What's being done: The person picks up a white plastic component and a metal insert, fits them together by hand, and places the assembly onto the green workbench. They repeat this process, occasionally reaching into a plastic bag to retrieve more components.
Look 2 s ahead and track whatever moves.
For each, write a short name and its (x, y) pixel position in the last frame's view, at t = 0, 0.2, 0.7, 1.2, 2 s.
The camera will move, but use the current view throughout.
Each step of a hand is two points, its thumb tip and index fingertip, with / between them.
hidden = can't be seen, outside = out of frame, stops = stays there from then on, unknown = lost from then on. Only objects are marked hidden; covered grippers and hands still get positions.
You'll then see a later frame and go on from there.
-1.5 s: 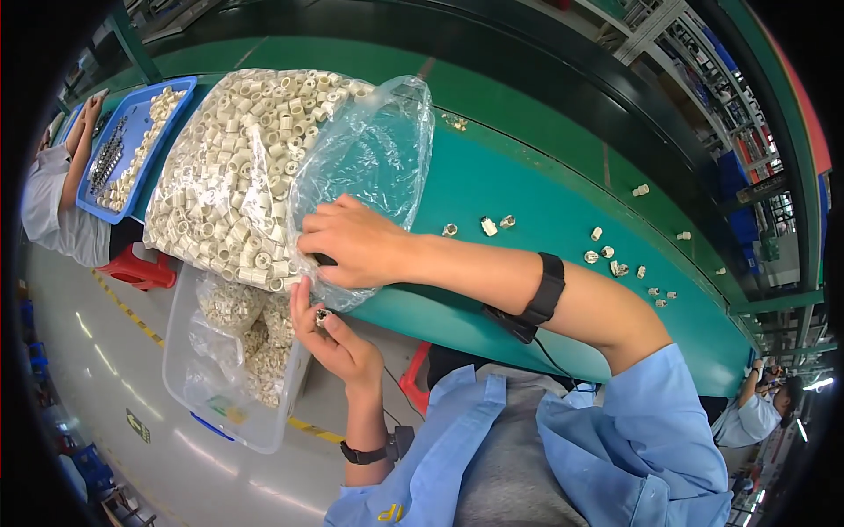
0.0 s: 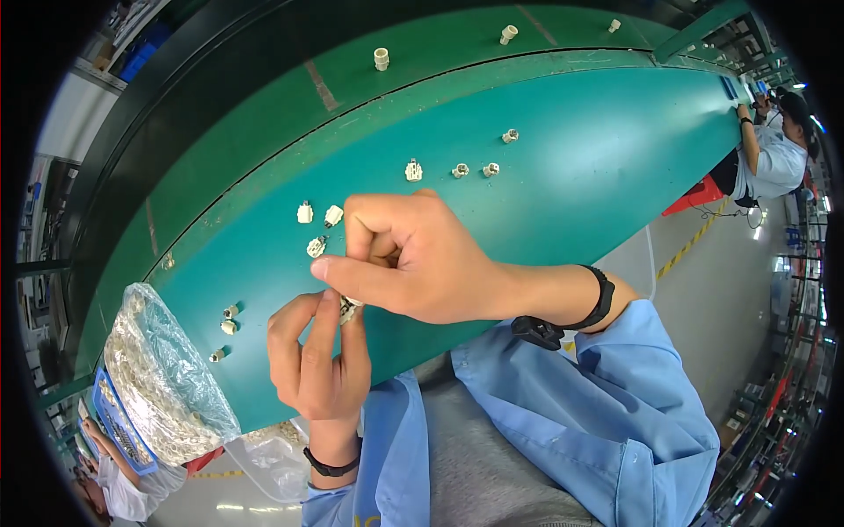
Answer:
metal insert with white base: (348, 310) (346, 319) (331, 304) (253, 172) (312, 91)
white plastic sleeve: hidden hidden hidden (254, 161) (310, 82)
metal insert with white base: (460, 170) (460, 170) (460, 170) (460, 170) (391, 160)
left hand: (344, 306)/(327, 292) (352, 310)/(334, 294) (348, 302)/(327, 284) (269, 178)/(257, 165) (311, 131)/(295, 104)
right hand: (327, 271)/(374, 271) (325, 289)/(382, 283) (304, 282)/(352, 279) (461, 149)/(464, 138) (389, 175)/(373, 156)

